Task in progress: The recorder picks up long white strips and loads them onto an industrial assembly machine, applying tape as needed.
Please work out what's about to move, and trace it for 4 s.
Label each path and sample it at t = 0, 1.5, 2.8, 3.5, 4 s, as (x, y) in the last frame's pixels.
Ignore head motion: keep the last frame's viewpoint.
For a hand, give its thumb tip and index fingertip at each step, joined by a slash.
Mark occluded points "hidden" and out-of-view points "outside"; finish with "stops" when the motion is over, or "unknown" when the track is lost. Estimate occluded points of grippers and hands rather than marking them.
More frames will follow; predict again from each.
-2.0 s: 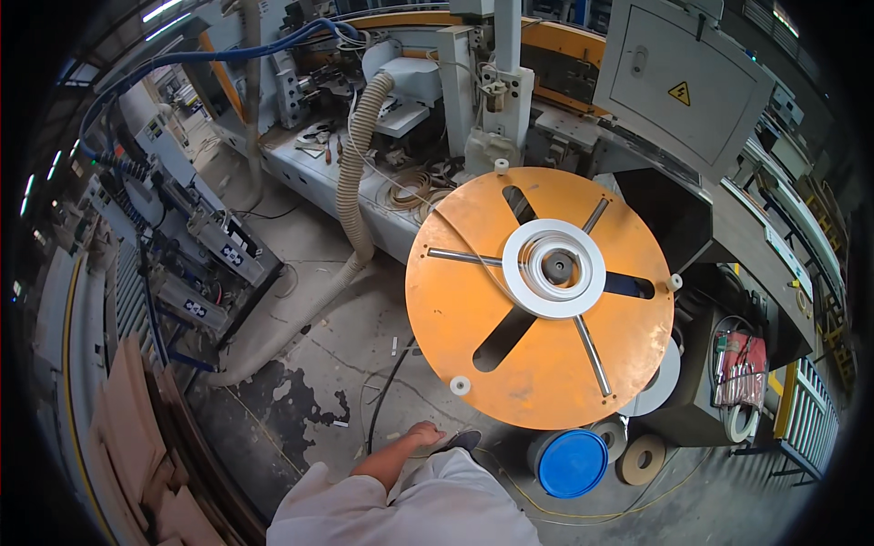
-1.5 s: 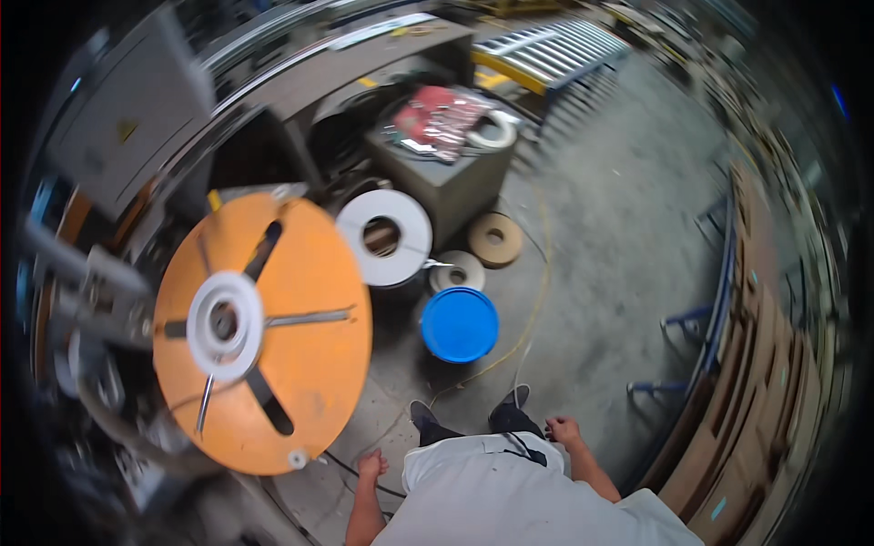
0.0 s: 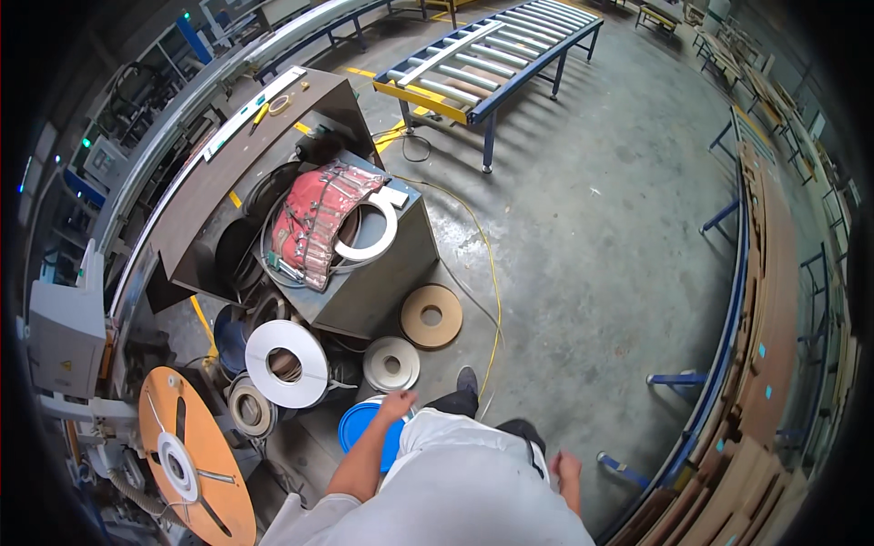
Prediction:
left hand: (416, 394)/(411, 400) (337, 108)/(329, 109) (292, 94)/(277, 105) (292, 100)/(278, 105) (277, 86)/(267, 93)
right hand: (559, 452)/(555, 458) (486, 118)/(488, 122) (391, 76)/(396, 80) (328, 67)/(333, 68) (321, 76)/(325, 78)

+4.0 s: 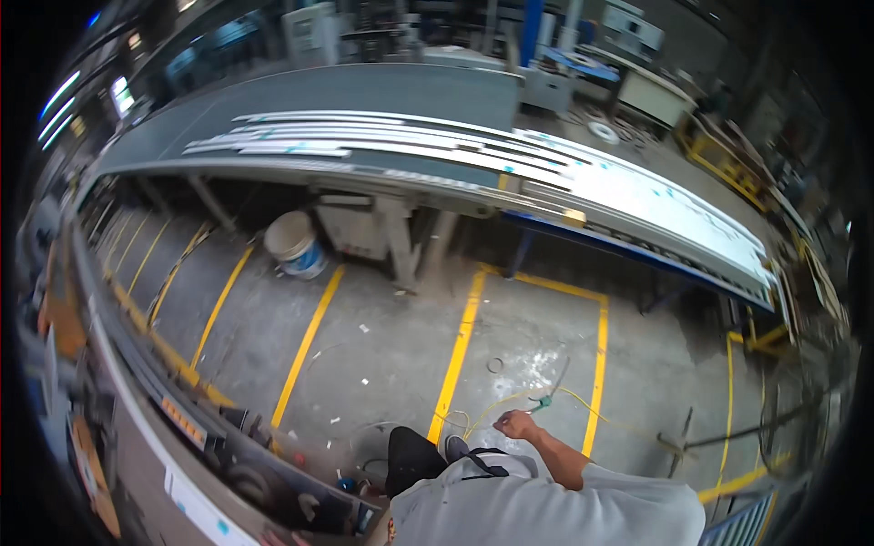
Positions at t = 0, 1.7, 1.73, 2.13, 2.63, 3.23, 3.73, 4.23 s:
left hand: (302, 533)/(273, 532) (445, 348)/(438, 358) (448, 341)/(440, 352) (465, 335)/(462, 350) (473, 348)/(474, 361) (516, 371)/(522, 379) (523, 377)/(523, 388) (508, 351)/(511, 362)
right hand: (492, 425)/(496, 424) (596, 242)/(597, 252) (597, 240)/(599, 250) (581, 201)/(581, 205) (545, 182)/(542, 171) (543, 187)/(544, 180) (544, 200)/(549, 210) (541, 216)/(547, 221)

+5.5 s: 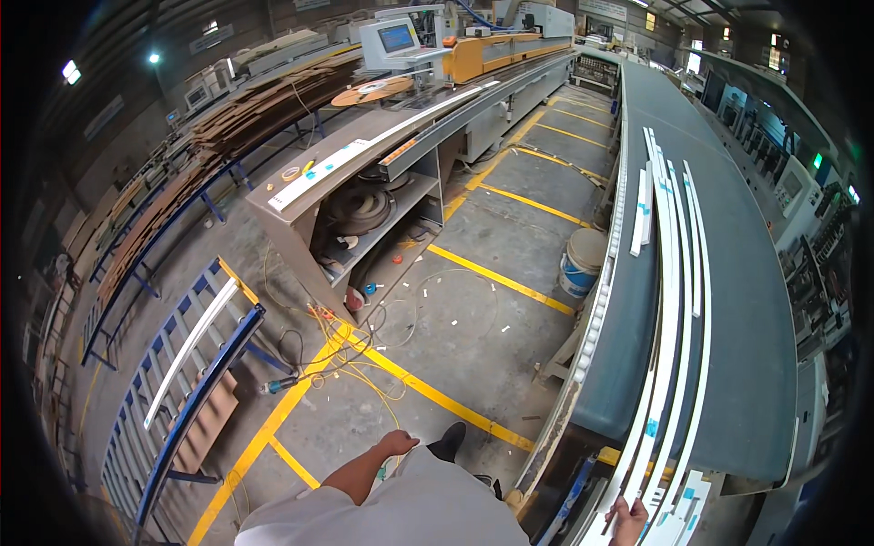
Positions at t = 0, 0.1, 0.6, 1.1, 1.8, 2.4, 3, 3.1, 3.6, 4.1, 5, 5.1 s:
long white strip with blue label: (664, 321) (679, 330) (664, 323) (641, 291) (591, 258) (563, 259) (520, 264) (519, 265) (546, 264) (599, 247) (621, 256) (604, 251)
left hand: (420, 441)/(409, 445) (428, 438)/(417, 441) (427, 436)/(417, 435) (569, 401)/(579, 424) (505, 380)/(504, 385) (470, 371)/(468, 376) (429, 345)/(425, 358) (426, 342)/(425, 358) (455, 325)/(472, 342) (541, 318)/(557, 334) (549, 391)/(542, 390) (521, 382)/(517, 380)
right hand: (621, 501)/(629, 500) (630, 510)/(634, 510) (584, 499)/(580, 499) (545, 476)/(539, 470) (552, 463)/(545, 461) (543, 437)/(537, 435) (524, 395)/(519, 396) (518, 395)/(512, 395) (463, 423)/(464, 409) (470, 431)/(496, 415) (566, 467)/(557, 463) (563, 454)/(553, 451)

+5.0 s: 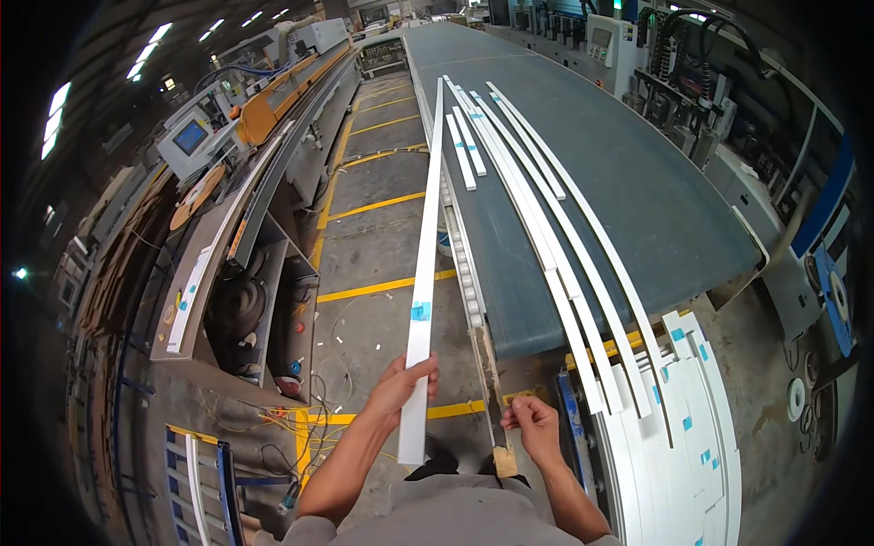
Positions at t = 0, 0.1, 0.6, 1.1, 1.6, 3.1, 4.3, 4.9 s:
long white strip with blue label: (432, 205) (413, 211) (322, 264) (319, 279) (323, 277) (287, 219) (289, 215) (296, 217)
short white strip with hole and blue label: hidden hidden hidden (178, 299) (178, 299) (179, 300) (246, 268) (247, 266)
left hand: (436, 358)/(433, 361) (406, 367)/(406, 367) (308, 438)/(310, 437) (272, 477)/(277, 478) (257, 442)/(251, 460) (174, 339)/(168, 350) (228, 323)/(220, 316) (231, 328)/(223, 318)
right hand: (516, 402)/(508, 404) (503, 395)/(495, 397) (410, 336)/(406, 341) (381, 254)/(385, 269) (371, 211)/(366, 221) (282, 241)/(283, 247) (282, 252)/(283, 258) (281, 251)/(284, 258)

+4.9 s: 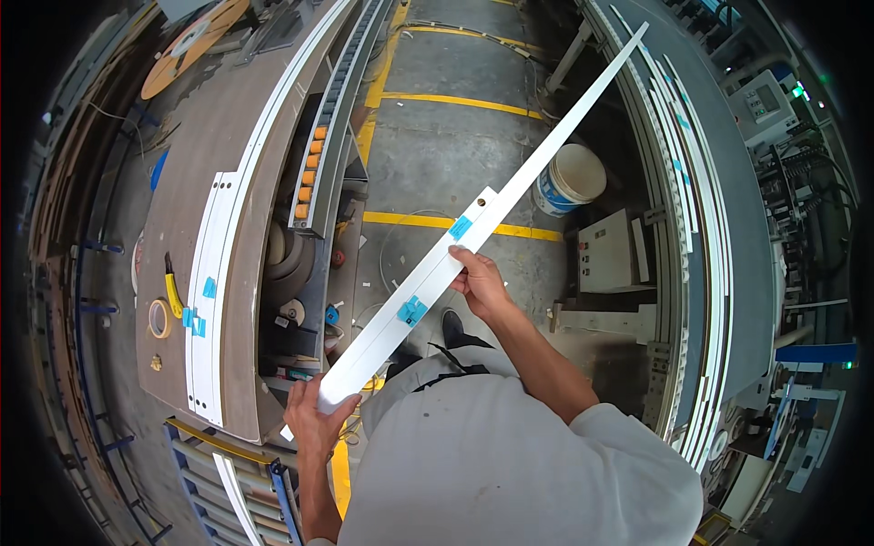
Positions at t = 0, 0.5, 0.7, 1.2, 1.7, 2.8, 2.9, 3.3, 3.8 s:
long white strip with blue label: (508, 197) (518, 197) (517, 197) (526, 182) (526, 186) (544, 186) (542, 179) (418, 150) (304, 160)
short white strip with hole and blue label: (399, 296) (407, 300) (409, 300) (410, 294) (406, 301) (359, 378) (351, 375) (283, 370) (247, 420)
left hand: (353, 402)/(323, 377) (357, 412)/(324, 387) (358, 413)/(323, 388) (351, 414)/(321, 392) (358, 411)/(326, 390) (345, 468)/(304, 463) (339, 468)/(298, 464) (299, 468)/(258, 466) (281, 515)/(265, 524)
right hand: (453, 248)/(445, 252) (476, 218)/(474, 224) (477, 217)/(475, 223) (471, 224)/(468, 228) (523, 182)/(513, 185) (588, 113)/(575, 113) (584, 107)/(572, 107) (504, 23)/(483, 27) (328, 99)/(313, 113)

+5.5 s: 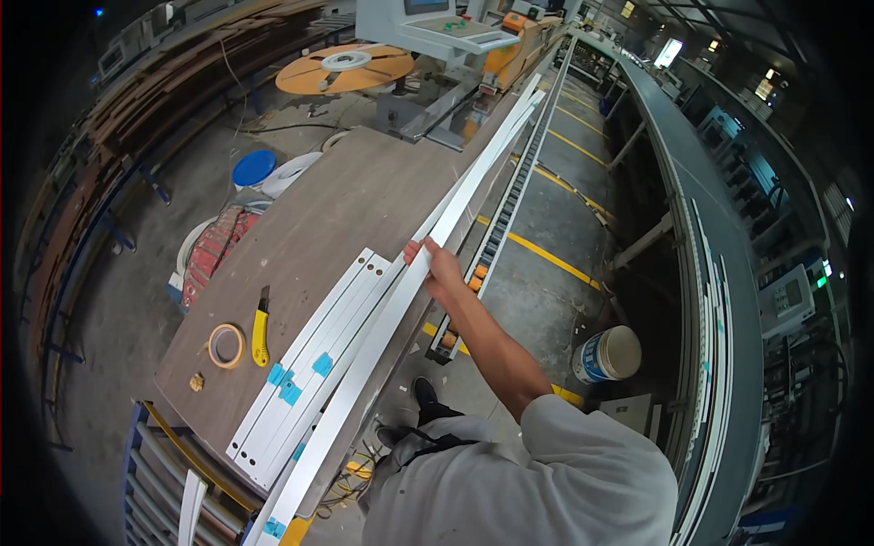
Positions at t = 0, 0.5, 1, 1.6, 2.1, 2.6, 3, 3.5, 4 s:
long white strip with blue label: (417, 270) (416, 275) (414, 293) (381, 332) (352, 318) (374, 291) (385, 280) stops
short white strip with hole and blue label: (283, 480) (287, 483) (248, 528) (265, 507) (238, 464) (265, 434) (247, 431) (284, 371) (302, 369)
bunch of white strips with holes and blue labels: (307, 369) (307, 369) (307, 369) (310, 372) (352, 401) (363, 400) (359, 388) (356, 392) (355, 396)
left hand: outside outside outside outside outside/(190, 533) (249, 510)/(222, 504) (206, 507)/(196, 509) (255, 433)/(238, 434) (294, 453)/(251, 430)
right hand: (432, 236)/(420, 239) (431, 235)/(418, 238) (426, 244)/(426, 249) (350, 361)/(312, 325) (397, 389)/(346, 360) (407, 397)/(352, 367) (400, 393)/(346, 361) stops

